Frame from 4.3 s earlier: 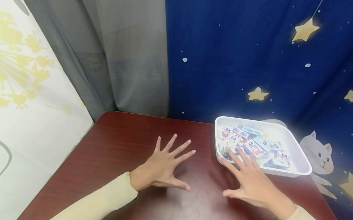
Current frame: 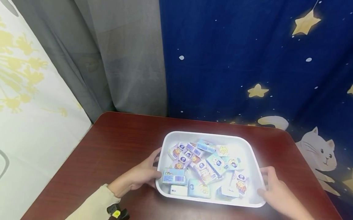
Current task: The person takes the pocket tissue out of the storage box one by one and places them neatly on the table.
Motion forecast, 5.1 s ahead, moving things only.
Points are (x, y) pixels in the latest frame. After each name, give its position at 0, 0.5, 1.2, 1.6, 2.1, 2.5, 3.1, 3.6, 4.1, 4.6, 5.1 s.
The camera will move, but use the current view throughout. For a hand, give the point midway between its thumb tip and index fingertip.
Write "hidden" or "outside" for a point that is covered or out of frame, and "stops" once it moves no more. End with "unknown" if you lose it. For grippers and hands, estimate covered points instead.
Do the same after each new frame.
light blue pocket tissue pack: (206, 147) (207, 145) (207, 146) (207, 146) (207, 146) (206, 146) (209, 147) (217, 143) (241, 126) (251, 126) (250, 129)
left hand: (158, 162) (158, 163) (160, 153) (166, 144) stops
right hand: (256, 182) (255, 187) (254, 161) (235, 146) (214, 142) (207, 145) (203, 144) (213, 138) (238, 122) (249, 121) (250, 126)

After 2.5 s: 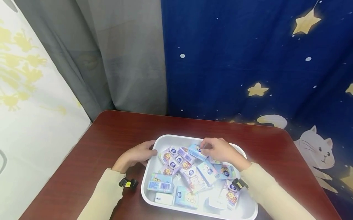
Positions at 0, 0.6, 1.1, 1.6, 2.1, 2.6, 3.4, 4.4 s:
light blue pocket tissue pack: (197, 152) (200, 153) (208, 150) (235, 133) (246, 132) (245, 135) (247, 140) (247, 141)
right hand: (198, 151) (195, 150) (205, 144) (232, 128) (244, 127) (246, 132) (248, 137) (249, 138)

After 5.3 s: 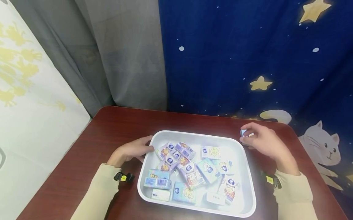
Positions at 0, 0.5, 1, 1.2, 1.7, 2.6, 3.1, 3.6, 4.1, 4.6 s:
light blue pocket tissue pack: (208, 170) (208, 170) (208, 170) (207, 171) (207, 172) (221, 159) (240, 148) (253, 138) (259, 132) (264, 135)
right hand: (239, 134) (221, 153) (203, 171) (202, 173) (202, 171) (218, 156) (236, 145) (252, 134) (260, 129) (263, 133)

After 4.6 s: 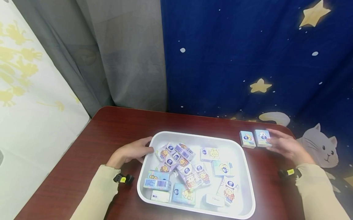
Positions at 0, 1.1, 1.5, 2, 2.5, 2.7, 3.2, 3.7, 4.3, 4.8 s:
light blue pocket tissue pack: (214, 200) (214, 200) (214, 200) (214, 200) (214, 200) (214, 200) (214, 200) (215, 199) (220, 185) (229, 173)
right hand: (262, 135) (263, 138) (265, 138) (260, 140) (240, 153) (232, 162) (213, 196) (210, 203) (217, 190) (224, 170)

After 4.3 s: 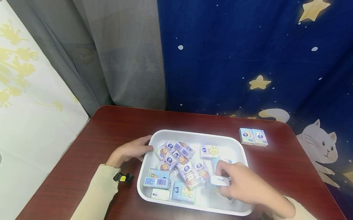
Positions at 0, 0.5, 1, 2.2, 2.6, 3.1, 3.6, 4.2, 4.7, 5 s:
light blue pocket tissue pack: (220, 183) (228, 170) (232, 160) (250, 133) (253, 133) (261, 133) (269, 135) (275, 137) (273, 138) (272, 138)
right hand: (217, 187) (224, 167) (228, 154) (253, 130) (254, 130) (262, 131) (272, 135) (278, 137) (278, 139) (279, 140)

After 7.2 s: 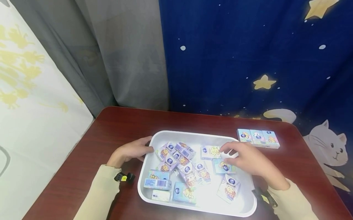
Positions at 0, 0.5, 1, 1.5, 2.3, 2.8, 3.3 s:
light blue pocket tissue pack: (223, 167) (223, 167) (223, 168) (220, 167) (224, 157) (233, 149) (245, 141)
right hand: (219, 157) (214, 167) (216, 172) (216, 170) (219, 155) (230, 145) (245, 137)

